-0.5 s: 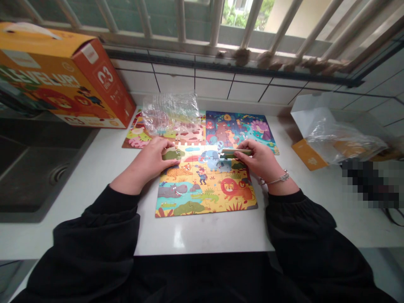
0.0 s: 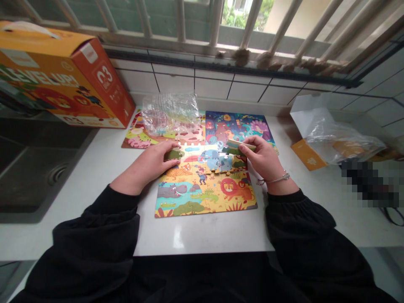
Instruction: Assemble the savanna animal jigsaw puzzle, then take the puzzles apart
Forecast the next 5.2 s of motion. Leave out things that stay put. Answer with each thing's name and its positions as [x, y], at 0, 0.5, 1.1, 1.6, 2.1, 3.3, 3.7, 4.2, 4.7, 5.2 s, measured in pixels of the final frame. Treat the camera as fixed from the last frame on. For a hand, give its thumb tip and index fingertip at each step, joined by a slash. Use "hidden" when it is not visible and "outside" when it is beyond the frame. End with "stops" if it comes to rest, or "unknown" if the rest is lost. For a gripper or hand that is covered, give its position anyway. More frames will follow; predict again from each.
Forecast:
savanna animal jigsaw puzzle: [205, 180] [205, 180] [205, 181] [203, 190] stops
bunch of jigsaw pieces: [235, 148] [240, 145] [243, 144] [214, 158] [214, 156] [212, 157] [208, 163] [216, 157] [215, 158] [208, 169]
left hand: [179, 160]/[180, 148] [180, 161]/[180, 148] [180, 161]/[180, 149] [204, 166]/[203, 162] [206, 176]/[204, 164] [208, 174]/[206, 167] [209, 171]/[207, 170] [203, 170]/[204, 167] [201, 167]/[199, 161] [204, 169]/[202, 161]
right hand: [239, 146]/[242, 147] [244, 142]/[248, 145] [249, 140]/[250, 142] [221, 157]/[224, 158] [220, 155]/[224, 157] [216, 157]/[221, 158] [213, 166]/[216, 166] [219, 154]/[227, 159] [221, 152]/[226, 156] [209, 167]/[211, 165]

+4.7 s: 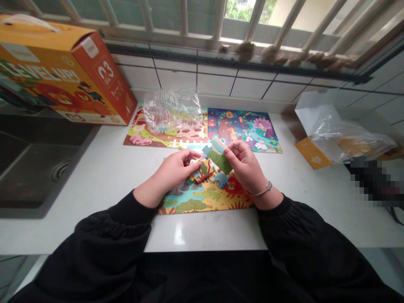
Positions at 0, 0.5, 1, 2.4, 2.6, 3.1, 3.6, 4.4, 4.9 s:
bunch of jigsaw pieces: [218, 156] [210, 167] [207, 167] [209, 165] [209, 165] [209, 163] [214, 163] [205, 170] [206, 170]
left hand: [203, 164]/[201, 159] [206, 167]/[204, 159] [207, 166]/[204, 160] [206, 160]/[201, 157] [205, 159]/[199, 157] [206, 160]/[200, 157] [206, 161]/[202, 156] [202, 187]/[198, 166] [201, 183]/[207, 166]
right hand: [224, 150]/[228, 153] [212, 164]/[213, 163] [214, 161]/[216, 160] [216, 157]/[217, 162] [216, 159]/[217, 162] [214, 160]/[216, 161] [218, 157]/[220, 156] [207, 178]/[206, 166] [207, 177]/[207, 168]

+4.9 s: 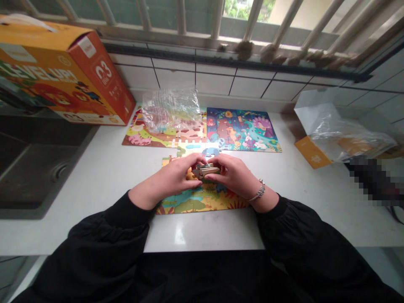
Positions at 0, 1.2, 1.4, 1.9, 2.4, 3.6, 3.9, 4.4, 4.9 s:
bunch of jigsaw pieces: [205, 170] [205, 168] [205, 168] [207, 169] [211, 163] [216, 157] [217, 159] [215, 169] [211, 161]
left hand: [200, 183]/[206, 166] [197, 173]/[210, 163] [200, 177]/[214, 165] [191, 155]/[189, 144] [192, 156]/[189, 142] [194, 156]/[191, 152] [193, 153]/[188, 143] [194, 156]/[189, 144] [200, 159]/[198, 151]
right hand: [206, 177]/[206, 168] [211, 172]/[213, 167] [211, 171]/[213, 166] [209, 173]/[211, 167] [211, 168]/[216, 161] [216, 159]/[218, 151] [218, 161]/[219, 154] [220, 170]/[216, 160] [213, 165]/[215, 154]

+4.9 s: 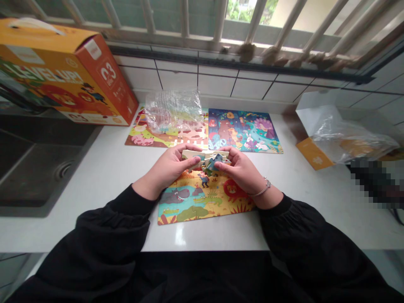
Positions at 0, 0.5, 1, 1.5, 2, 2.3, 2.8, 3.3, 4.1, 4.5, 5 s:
savanna animal jigsaw puzzle: [206, 192] [206, 192] [206, 192] [206, 192] [206, 192] [206, 192] [207, 188] [207, 187] [208, 188] [207, 187] [208, 184]
jigsaw section with hippo picture: [175, 196] [175, 196] [175, 196] [175, 196] [175, 196] [176, 195] [180, 186] [180, 185] [181, 185] [182, 183] [187, 176]
left hand: [202, 159]/[200, 151] [199, 153]/[197, 154] [205, 160]/[209, 158] [200, 170]/[196, 157] [197, 178]/[193, 165] [200, 171]/[197, 166] [193, 168]/[189, 164] [185, 167]/[177, 158] [189, 159]/[180, 154] [195, 160]/[189, 151] [200, 164]/[199, 159]
right hand: [214, 165]/[216, 155] [217, 161]/[217, 156] [214, 163]/[215, 154] [217, 159]/[217, 154] [212, 166]/[212, 159] [210, 171]/[210, 164] [215, 163]/[218, 155] [218, 159]/[220, 153] [214, 165]/[216, 157] [216, 165]/[213, 156] [212, 167]/[209, 160]

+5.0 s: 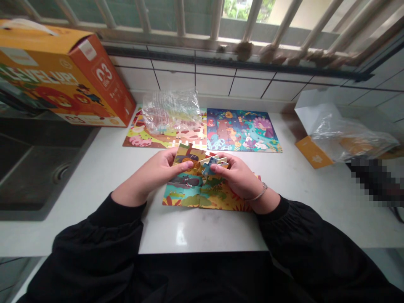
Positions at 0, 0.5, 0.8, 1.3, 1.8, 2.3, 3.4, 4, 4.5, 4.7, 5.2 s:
savanna animal jigsaw puzzle: [206, 185] [208, 184] [226, 196] stops
bunch of jigsaw pieces: [213, 167] [218, 160] [219, 162] [214, 167] [215, 167] [212, 169] [212, 169] [212, 170] [212, 179] [212, 174] [212, 173]
jigsaw section with hippo picture: [185, 178] [189, 172] [188, 168] [188, 167] [188, 165] [180, 152] [183, 149] [184, 149] [189, 156] [187, 151] [186, 150]
left hand: [197, 165]/[198, 160] [198, 175]/[200, 171] [197, 170]/[200, 165] [198, 168]/[198, 165] [195, 166]/[198, 162] [189, 156]/[189, 155] [191, 149]/[190, 144] [190, 150]/[189, 147] [194, 160]/[197, 150] [193, 156]/[194, 149] [193, 155]/[193, 145]
right hand: [210, 167]/[208, 161] [217, 159]/[215, 156] [218, 157]/[216, 156] [212, 164]/[210, 158] [213, 165]/[211, 158] [211, 170]/[205, 158] [208, 170]/[205, 161] [207, 173]/[205, 163] [210, 182]/[205, 173] [209, 176]/[205, 166] [209, 173]/[207, 165]

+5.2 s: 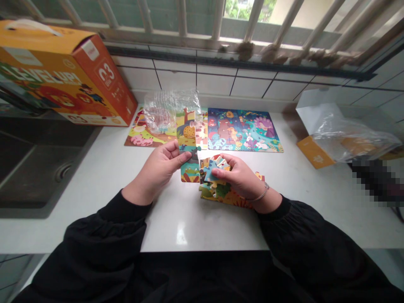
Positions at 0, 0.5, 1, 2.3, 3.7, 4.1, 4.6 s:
jigsaw section with hippo picture: [187, 149] [191, 155] [197, 155] [197, 147] [199, 154] [203, 154] [202, 164]
left hand: [194, 154]/[195, 144] [196, 158]/[198, 147] [200, 165]/[207, 153] [201, 157]/[197, 156] [204, 157]/[194, 159] [204, 157]/[200, 156] [203, 165]/[203, 163]
right hand: [211, 172]/[209, 164] [211, 179]/[209, 171] [213, 181]/[212, 170] [212, 168]/[211, 160] [208, 170]/[209, 162] [208, 172]/[209, 163] [208, 175]/[209, 165]

